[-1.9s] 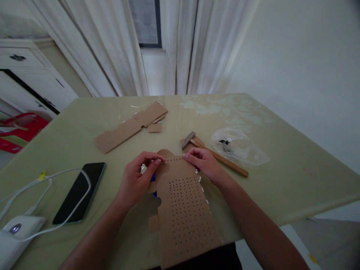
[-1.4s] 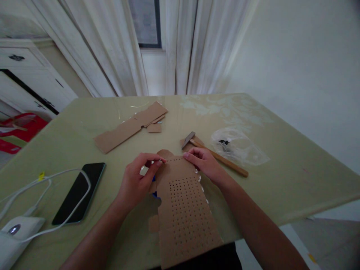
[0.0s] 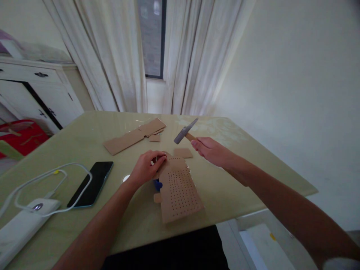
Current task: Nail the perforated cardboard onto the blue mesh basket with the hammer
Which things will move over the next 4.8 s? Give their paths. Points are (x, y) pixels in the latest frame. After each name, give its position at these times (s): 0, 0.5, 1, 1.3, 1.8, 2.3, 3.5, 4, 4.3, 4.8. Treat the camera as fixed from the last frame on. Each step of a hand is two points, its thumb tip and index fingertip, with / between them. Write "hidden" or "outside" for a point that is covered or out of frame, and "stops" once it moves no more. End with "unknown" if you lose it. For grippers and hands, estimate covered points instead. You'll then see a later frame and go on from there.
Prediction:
wooden-handled hammer: (196, 142) (185, 147) (182, 148) (185, 144) (182, 147) (182, 147) (181, 148) (180, 151) (184, 142) (186, 141)
right hand: (188, 139)/(200, 150) (178, 147)/(188, 156) (178, 148)/(186, 156) (179, 143)/(188, 153) (177, 147)/(186, 157) (177, 146)/(186, 156) (176, 148)/(186, 158) (177, 151)/(186, 159) (179, 142)/(189, 152) (181, 141)/(190, 151)

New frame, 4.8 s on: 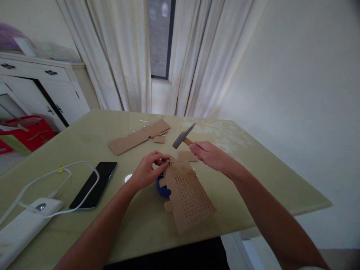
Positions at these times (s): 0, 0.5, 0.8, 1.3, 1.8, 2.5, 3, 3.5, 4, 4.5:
wooden-handled hammer: (194, 146) (191, 135) (190, 136) (192, 151) (191, 151) (188, 158) (188, 156) (193, 151) (196, 151) (197, 152)
perforated cardboard sheet: (187, 192) (185, 188) (182, 190) (180, 193) stops
left hand: (168, 163)/(171, 160) (168, 157)/(163, 166) (167, 157)/(159, 167) (166, 157)/(163, 167) (167, 159)/(164, 167) (167, 158)/(165, 167) (167, 158)/(164, 167) (166, 156)/(164, 167) (143, 160)/(140, 163) (142, 163)/(139, 166)
right hand: (188, 145)/(197, 156) (184, 133)/(193, 145) (183, 135)/(192, 146) (184, 152)/(191, 160) (182, 151)/(191, 159) (179, 158)/(186, 165) (179, 157)/(185, 163) (184, 152)/(190, 159) (187, 150)/(194, 158) (187, 152)/(192, 158)

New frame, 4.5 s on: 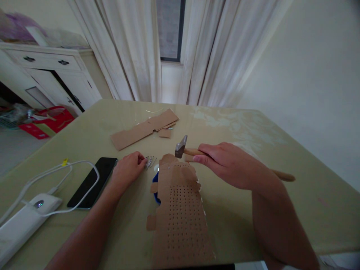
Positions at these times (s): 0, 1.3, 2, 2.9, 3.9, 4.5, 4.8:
wooden-handled hammer: (208, 156) (207, 157) (205, 159) (204, 163) (204, 162) (203, 154) (204, 155)
small metal nail: (147, 160) (157, 150) (171, 164) stops
left hand: (144, 159)/(142, 162) (155, 152)/(157, 150) (167, 163)/(169, 163) (169, 164)/(171, 164) stops
right hand: (194, 157)/(200, 162) (193, 157)/(200, 162) (191, 160)/(196, 163) (187, 163)/(195, 167) (187, 162)/(196, 168) (190, 154)/(198, 161) (191, 156)/(198, 161)

